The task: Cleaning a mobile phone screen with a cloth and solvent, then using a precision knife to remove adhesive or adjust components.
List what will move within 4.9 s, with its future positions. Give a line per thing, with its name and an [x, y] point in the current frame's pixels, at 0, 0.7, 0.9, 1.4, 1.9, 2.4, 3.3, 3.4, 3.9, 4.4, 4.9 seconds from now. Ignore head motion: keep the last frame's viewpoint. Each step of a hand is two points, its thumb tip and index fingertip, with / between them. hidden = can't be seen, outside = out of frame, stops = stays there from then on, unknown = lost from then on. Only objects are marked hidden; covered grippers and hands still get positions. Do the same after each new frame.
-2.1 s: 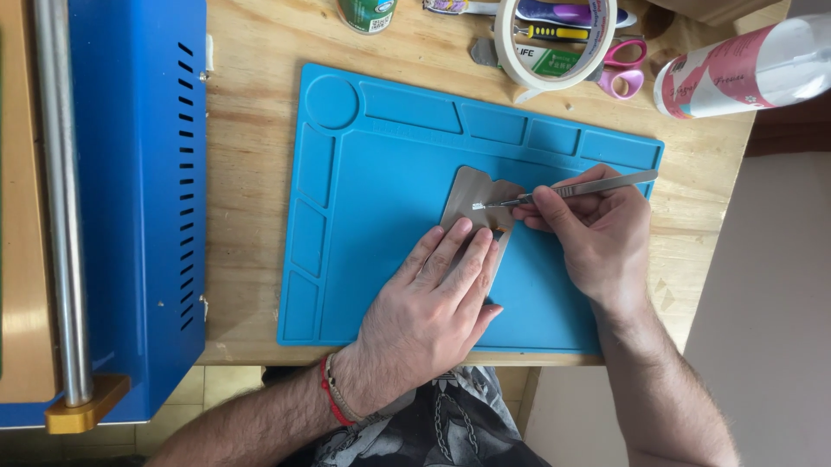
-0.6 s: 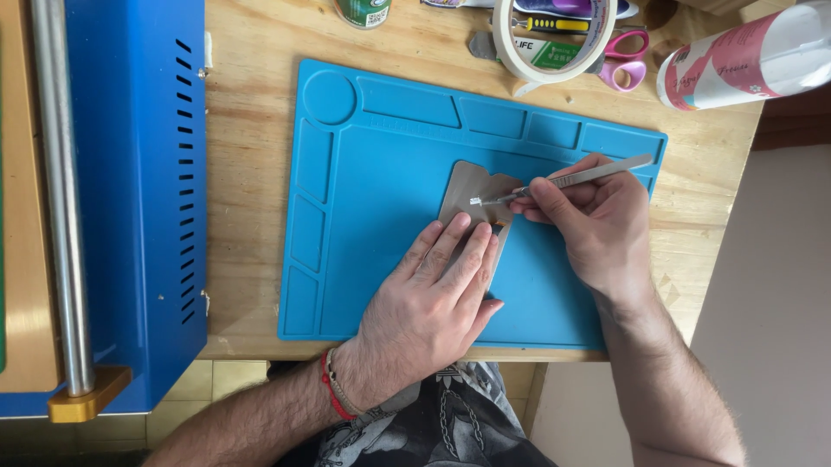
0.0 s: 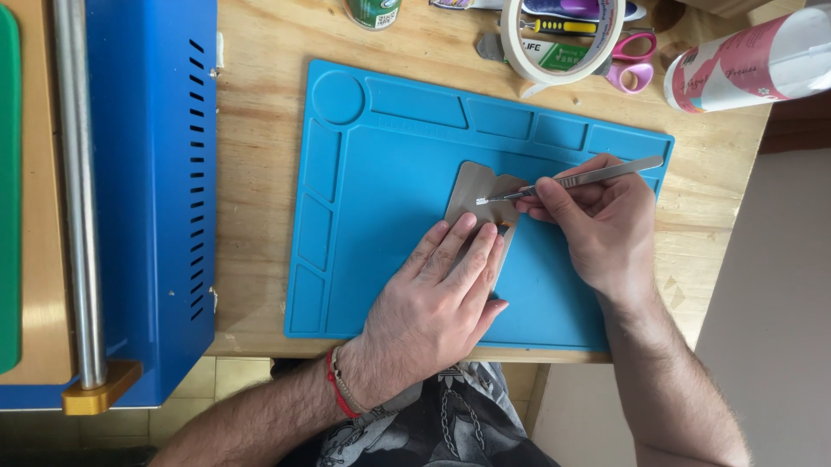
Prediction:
metal scalpel: [573, 180] [574, 179] [575, 180] [572, 179] [572, 180] [601, 169] [469, 123] [465, 125] [452, 137] [451, 135] [452, 130]
right hand: [540, 181]/[553, 190] [542, 180]/[555, 189] [542, 182]/[554, 191] [539, 181]/[550, 190] [538, 181]/[551, 190] [575, 169]/[570, 175] [466, 154]/[479, 163] [463, 158]/[477, 166] [459, 167]/[472, 178] [461, 163]/[470, 175] [454, 161]/[466, 171]

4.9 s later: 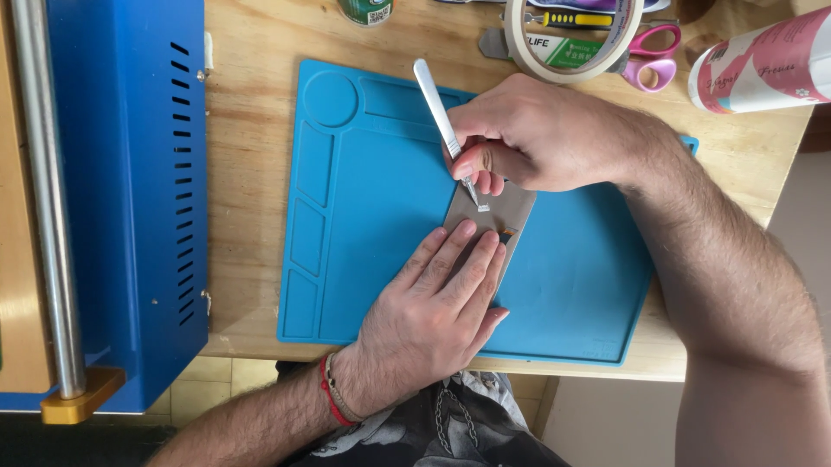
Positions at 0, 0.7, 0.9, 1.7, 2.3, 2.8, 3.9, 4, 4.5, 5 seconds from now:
metal scalpel: [448, 134] [449, 140] [452, 134] [452, 139] [682, 241] [604, 225] [471, 323] [472, 324] [466, 342] [467, 342]
phone screen with flex cable: [476, 243] [476, 243] [477, 243] [477, 244] [478, 255] [472, 274] [473, 264] stops
left hand: [508, 307]/[503, 248] [509, 306]/[503, 248] [509, 306]/[504, 248] [510, 306]/[503, 249] [457, 327]/[440, 267] [502, 440]/[509, 360] [445, 290]/[433, 224] [447, 287]/[433, 222] [439, 285]/[429, 222] [442, 277]/[430, 221]
right hand: [450, 167]/[463, 177] [453, 170]/[463, 182] [453, 166]/[463, 178] [461, 165]/[473, 184] [581, 254]/[596, 252] [535, 246]/[549, 241] [441, 339]/[442, 316] [440, 334]/[440, 312] [446, 335]/[442, 314] [451, 326]/[443, 303]

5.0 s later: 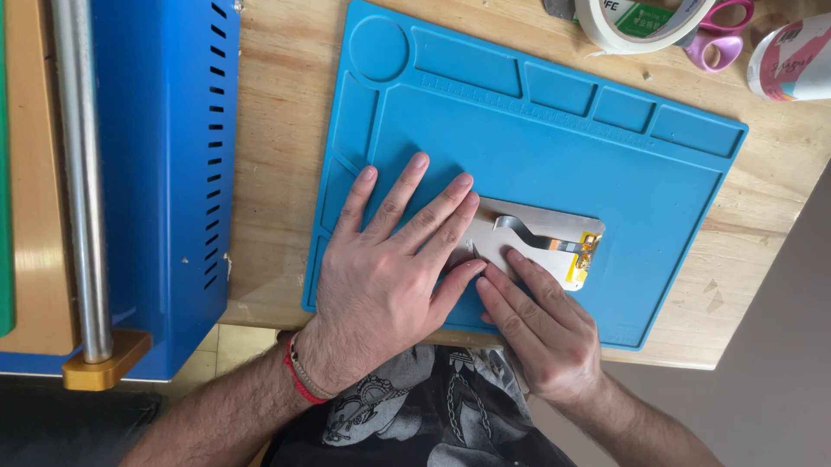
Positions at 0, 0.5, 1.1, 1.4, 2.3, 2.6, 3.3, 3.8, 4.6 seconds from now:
right hand: [485, 308]/[481, 283] [491, 308]/[479, 284] [488, 313]/[478, 283] [489, 308]/[480, 279] [478, 332]/[480, 287] [490, 328]/[481, 295] [494, 314]/[485, 287] [494, 309]/[489, 279] [503, 315]/[484, 284]

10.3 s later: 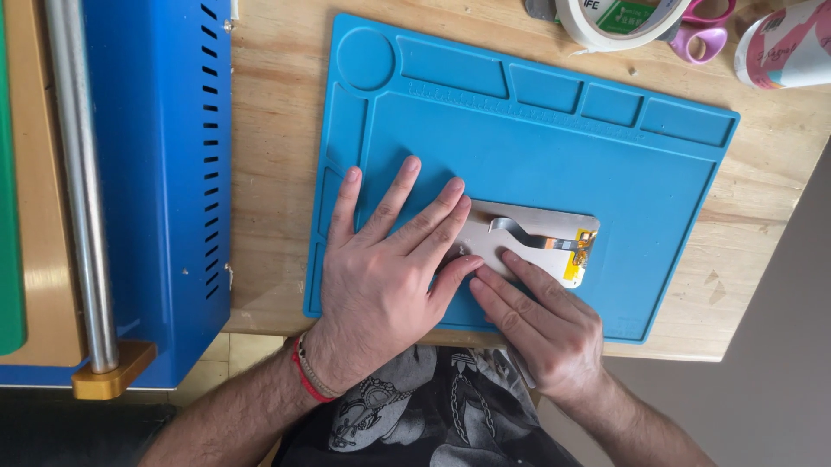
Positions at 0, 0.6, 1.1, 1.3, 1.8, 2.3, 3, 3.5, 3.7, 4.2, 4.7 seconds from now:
metal scalpel: [504, 328] [574, 437] [585, 435] [634, 432] [522, 342] [514, 325] [507, 320] [509, 322] [509, 320] [543, 320] [544, 325]
left hand: [480, 250]/[471, 201] [478, 384]/[462, 374] [486, 373]/[477, 368] [449, 372]/[411, 375] [460, 314]/[476, 281] [463, 319]/[480, 268] [472, 338]/[476, 258] [474, 339]/[480, 258] [470, 336]/[476, 258] [494, 407]/[438, 384] [488, 358]/[445, 326]
right hand: [499, 315]/[474, 284] [537, 418]/[505, 399] [551, 402]/[509, 388] [589, 414]/[550, 385] [521, 330]/[482, 298] [493, 329]/[483, 287] [494, 308]/[482, 277] [494, 307]/[485, 277] [493, 309]/[482, 278] [532, 301]/[520, 270] [530, 310]/[515, 278]

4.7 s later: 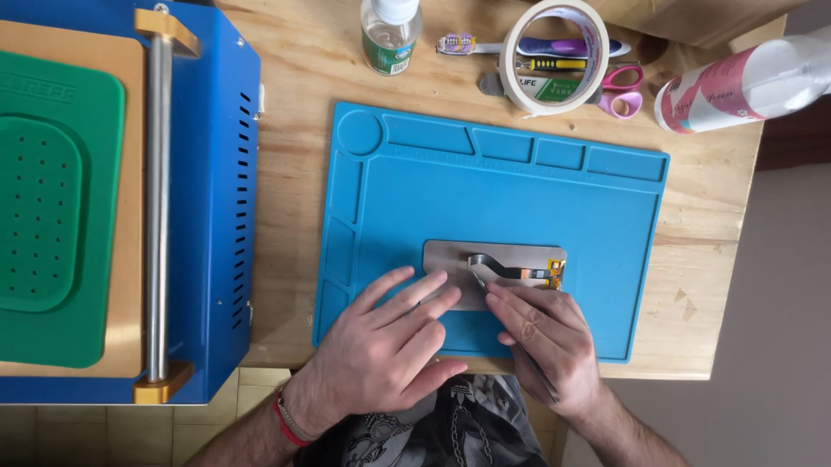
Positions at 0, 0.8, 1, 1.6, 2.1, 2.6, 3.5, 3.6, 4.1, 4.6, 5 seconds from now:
metal scalpel: [518, 339] [511, 337] [525, 347] [520, 149] [506, 134] stops
phone screen with flex cable: [493, 278] [497, 280] [493, 308] stops
grey cloth rag: hidden hidden hidden outside outside outside [373, 306] [380, 305] [417, 362] [392, 365] [384, 355]
spray bottle with pink label: [750, 82] [750, 82] [750, 82] [750, 82] [750, 82] [750, 82] [750, 82] [750, 82] [750, 82] [750, 82] [740, 241]
left hand: [467, 365]/[432, 343] [482, 385]/[426, 329] [430, 338]/[387, 321] [463, 338]/[437, 316] [458, 326]/[437, 314] [453, 323]/[431, 315] [374, 348]/[382, 353] [388, 376]/[379, 380] [402, 330]/[412, 326] [365, 352]/[406, 300] [381, 311]/[385, 294]
right hand: [507, 327]/[491, 299] [501, 325]/[487, 295] [503, 328]/[493, 311] [566, 162]/[555, 155] [665, 119]/[672, 104] outside [411, 298]/[409, 290] [416, 268]/[417, 266] [525, 289]/[529, 261] [816, 65]/outside outside/[734, 222]

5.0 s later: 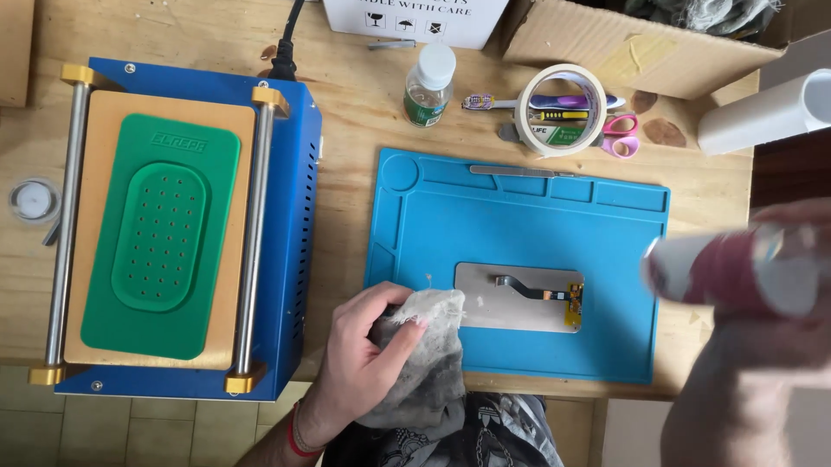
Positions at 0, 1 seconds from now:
spray bottle with pink label: [753, 270] [499, 396]
right hand: [802, 247]/[724, 238] [503, 393]/[467, 362]

